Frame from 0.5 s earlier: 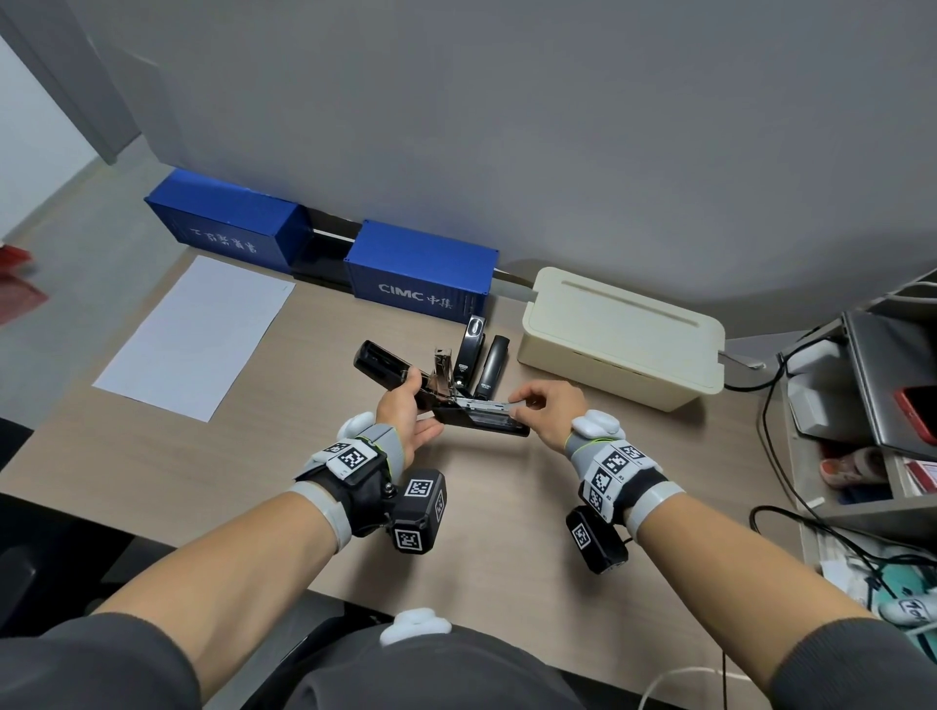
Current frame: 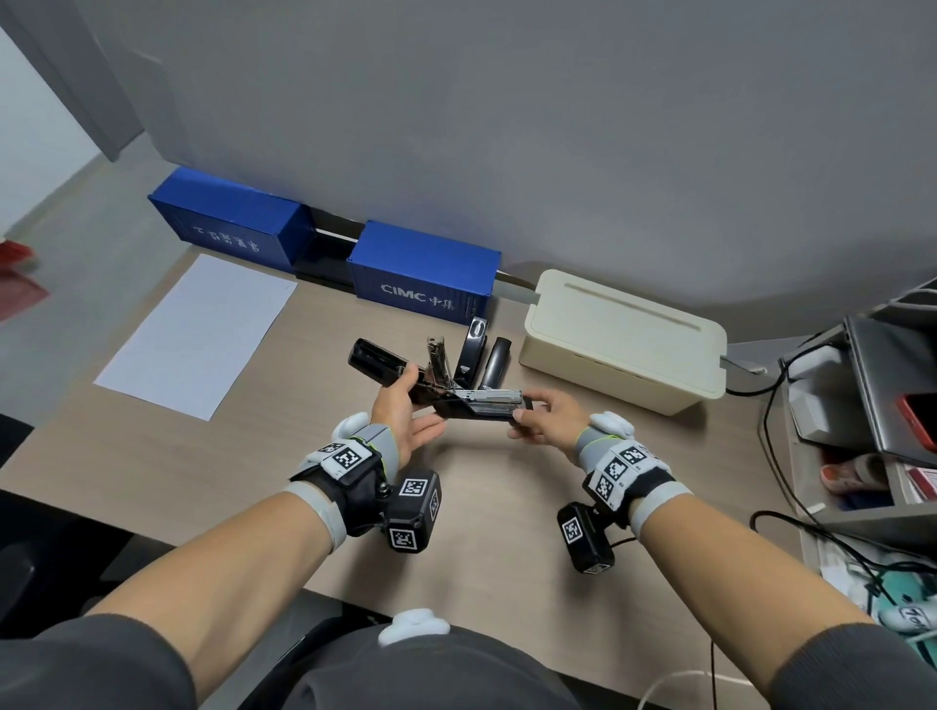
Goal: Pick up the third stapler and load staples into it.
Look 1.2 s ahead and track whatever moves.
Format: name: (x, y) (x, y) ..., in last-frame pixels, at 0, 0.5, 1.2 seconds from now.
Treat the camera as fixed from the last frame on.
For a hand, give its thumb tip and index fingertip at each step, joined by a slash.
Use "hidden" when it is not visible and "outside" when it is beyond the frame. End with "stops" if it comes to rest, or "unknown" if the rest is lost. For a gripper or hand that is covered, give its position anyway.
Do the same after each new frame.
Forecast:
black stapler: (448, 398) (428, 368) (421, 349)
left hand: (416, 362)/(421, 375) (400, 347)/(396, 340) (433, 369)/(420, 342)
right hand: (516, 416)/(520, 398) (504, 378)/(490, 362) (423, 326)/(450, 311)

